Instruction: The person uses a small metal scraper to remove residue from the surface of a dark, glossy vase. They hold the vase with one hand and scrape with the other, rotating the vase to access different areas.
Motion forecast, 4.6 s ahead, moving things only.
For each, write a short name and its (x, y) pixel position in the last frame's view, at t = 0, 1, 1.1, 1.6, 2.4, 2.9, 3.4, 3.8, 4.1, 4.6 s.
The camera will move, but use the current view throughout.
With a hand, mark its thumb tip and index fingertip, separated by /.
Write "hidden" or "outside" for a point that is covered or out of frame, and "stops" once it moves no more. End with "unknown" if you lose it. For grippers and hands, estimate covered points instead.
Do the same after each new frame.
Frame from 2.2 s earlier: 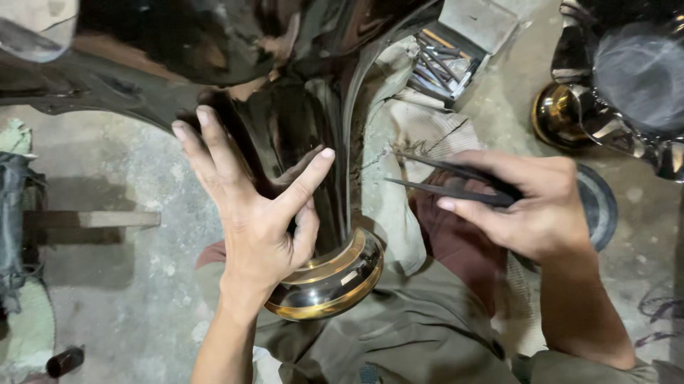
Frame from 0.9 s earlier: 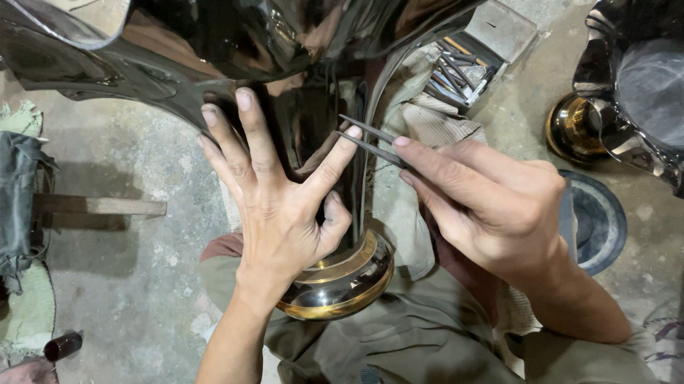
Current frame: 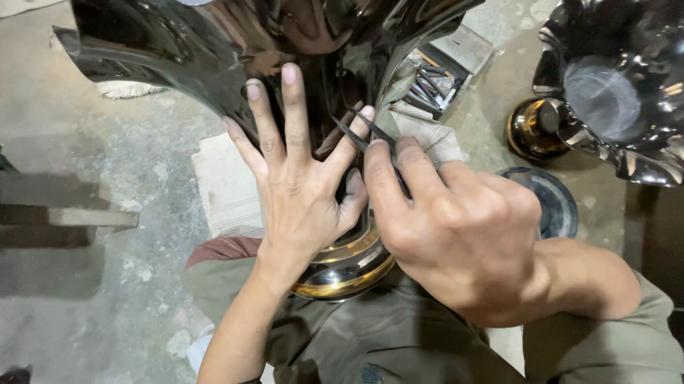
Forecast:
glossy black fluted vase with gold-trimmed base: (310, 85) (367, 73) (365, 77) (368, 80) (324, 77) (321, 82) (322, 83) (322, 83) (321, 80) (283, 97)
two-pronged metal scraper (dividers): (372, 141) (440, 110) (444, 107) (444, 106) (423, 116) (421, 118) (422, 118) (420, 117) (377, 130) (321, 150)
left hand: (364, 172)/(372, 111) (387, 163)/(384, 112) (386, 165)/(381, 114) (388, 165)/(379, 115) (372, 173)/(371, 141) (376, 172)/(377, 130) (374, 173)/(377, 131) (374, 172)/(377, 132) (367, 183)/(364, 135) (340, 201)/(333, 148)
right hand: (394, 178)/(384, 141) (473, 118)/(460, 104) (480, 110)/(470, 97) (473, 105)/(480, 102) (445, 119)/(424, 92) (442, 124)/(425, 102) (434, 120)/(429, 109) (434, 118)/(430, 104) (416, 157)/(402, 113) (369, 179)/(355, 157)

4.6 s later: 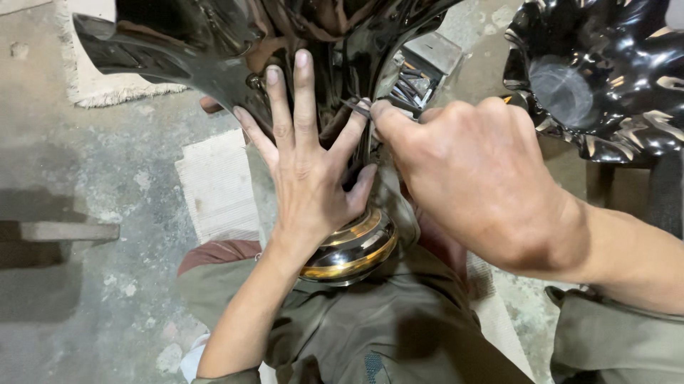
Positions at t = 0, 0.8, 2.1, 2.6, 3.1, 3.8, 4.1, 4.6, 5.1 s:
glossy black fluted vase with gold-trimmed base: (318, 69) (326, 65) (359, 41) (341, 53) (352, 54) (305, 54) (299, 62) (314, 55) (344, 33)
two-pronged metal scraper (dividers): (366, 110) (372, 107) hidden (453, 95) (439, 87) (357, 102) (349, 104) (393, 114) (407, 109)
left hand: (367, 167)/(367, 113) (371, 156)/(348, 130) (405, 92)/(392, 68) (400, 71)/(404, 66) (405, 77)/(408, 71) (278, 1)/outside (268, 20)/(182, 3) (262, 30)/outside outside
right hand: (410, 131)/(394, 116) (403, 115)/(401, 104) (450, 83)/(433, 48) (495, 126)/outside (443, 92)/(444, 22) (398, 129)/(372, 98) (388, 124)/(359, 100) (417, 136)/(364, 112) (413, 133)/(403, 85)

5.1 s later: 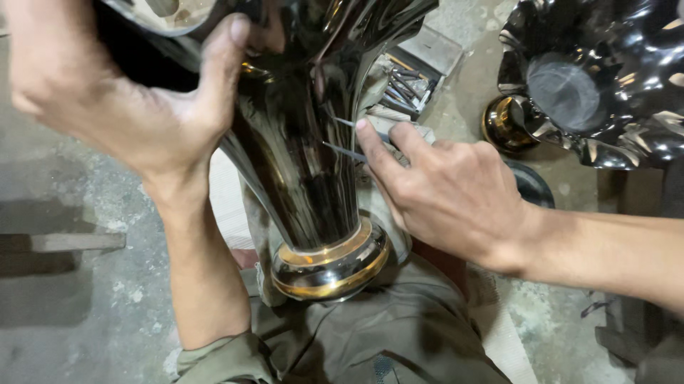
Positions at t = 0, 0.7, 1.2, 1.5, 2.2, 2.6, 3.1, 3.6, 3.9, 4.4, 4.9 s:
glossy black fluted vase with gold-trimmed base: (286, 80) (300, 82) (303, 83) (308, 84) (297, 121) (268, 122) (250, 103) (216, 111) (227, 105) stops
two-pronged metal scraper (dividers): (369, 146) (357, 105) (361, 113) (364, 114) (297, 57) (74, 138) (307, 158) (333, 168) (275, 157) (271, 158) (266, 159)
left hand: (226, 49)/outside (217, 52)/outside (224, 38)/outside (229, 52)/(117, 2) (288, 193)/(236, 123) (227, 165)/(271, 118) (235, 200)/(189, 131) (265, 189)/(179, 157) (270, 183)/(266, 144) stops
right hand: (376, 171)/(362, 122) (406, 103)/(378, 92) (402, 103)/(423, 93) (409, 117)/(379, 96) (294, 43)/outside (109, 105)/(68, 85) (299, 180)/(269, 128) (333, 186)/(329, 132) (289, 179)/(255, 137) (287, 175)/(251, 138) (285, 177)/(246, 139)

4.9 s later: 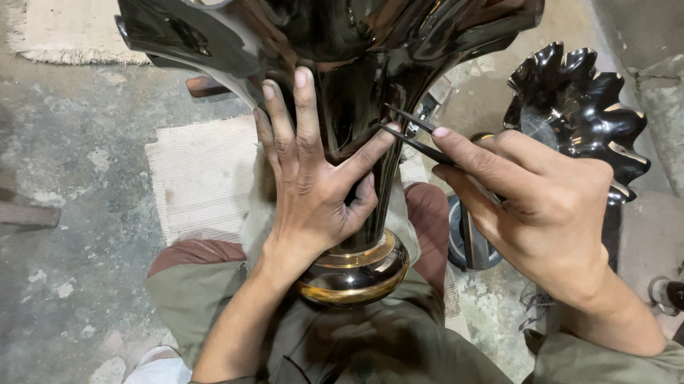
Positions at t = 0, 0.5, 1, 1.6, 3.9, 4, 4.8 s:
two-pronged metal scraper (dividers): (440, 147) (444, 146) (439, 146) (391, 156) (377, 175) (365, 172) (382, 134)
right hand: (442, 168)/(440, 124) (445, 168)/(445, 127) (444, 170)/(440, 128) (429, 186)/(411, 156) (431, 206)/(375, 158) (430, 203)/(399, 146) (465, 144)/(408, 114)

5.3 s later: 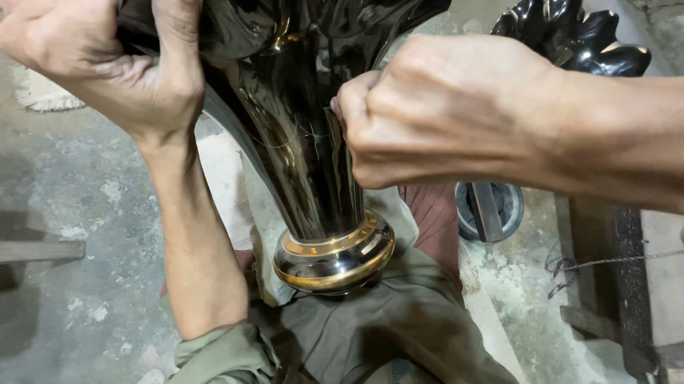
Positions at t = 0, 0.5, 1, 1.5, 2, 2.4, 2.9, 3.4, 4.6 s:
glossy black fluted vase with gold-trimmed base: (291, 66) (294, 68) (310, 65) (334, 61) (340, 68) (334, 68) stops
two-pronged metal scraper (dividers): (329, 108) (334, 110) (529, 25) outside (355, 17) (458, 122) (442, 112) (431, 106) (423, 104)
left hand: outside/(156, 43) (190, 6)/outside (329, 160)/(208, 118) (330, 169)/(242, 99) (305, 167)/(263, 94) (364, 165)/(343, 117) (365, 156)/(375, 112) (363, 155)/(370, 113) (362, 155)/(369, 119)
right hand: (399, 99)/(389, 87) (407, 111)/(424, 95) (492, 57)/outside outside (411, 30)/outside (455, 142)/(468, 63) (445, 131)/(447, 96) (439, 122)/(440, 88) (433, 120)/(440, 92)

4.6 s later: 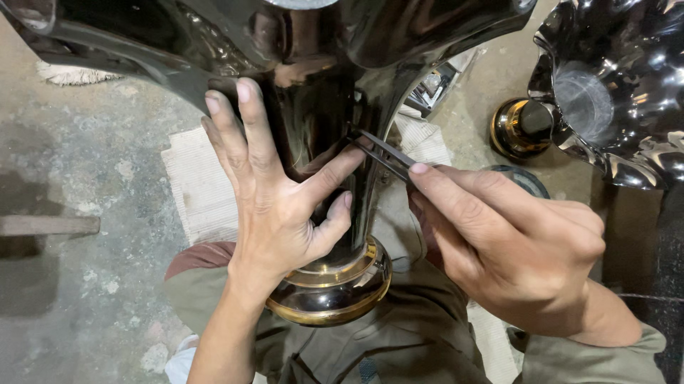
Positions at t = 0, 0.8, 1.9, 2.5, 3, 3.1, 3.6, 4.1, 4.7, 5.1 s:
glossy black fluted vase with gold-trimmed base: (315, 91) (296, 94) (294, 97) (298, 95) (294, 97) (291, 97) (295, 95) (300, 93) stops
two-pronged metal scraper (dividers): (404, 169) (346, 188) (355, 200) (354, 193) (351, 194) (349, 195) (346, 189) (357, 186) (368, 179) (362, 180)
left hand: (346, 194)/(356, 156) (344, 194)/(355, 152) (341, 194)/(347, 153) (339, 194)/(347, 156) (335, 196)/(342, 156) (332, 196)/(340, 158) (328, 202)/(335, 164) stops
right hand: (417, 186)/(424, 161) (404, 223)/(370, 191) (368, 217)/(361, 189) (369, 214)/(362, 186) (368, 217)/(358, 185) (361, 218)/(354, 186) (364, 218)/(360, 192) (374, 213)/(370, 180) (385, 207)/(380, 173) (377, 207)/(376, 174)

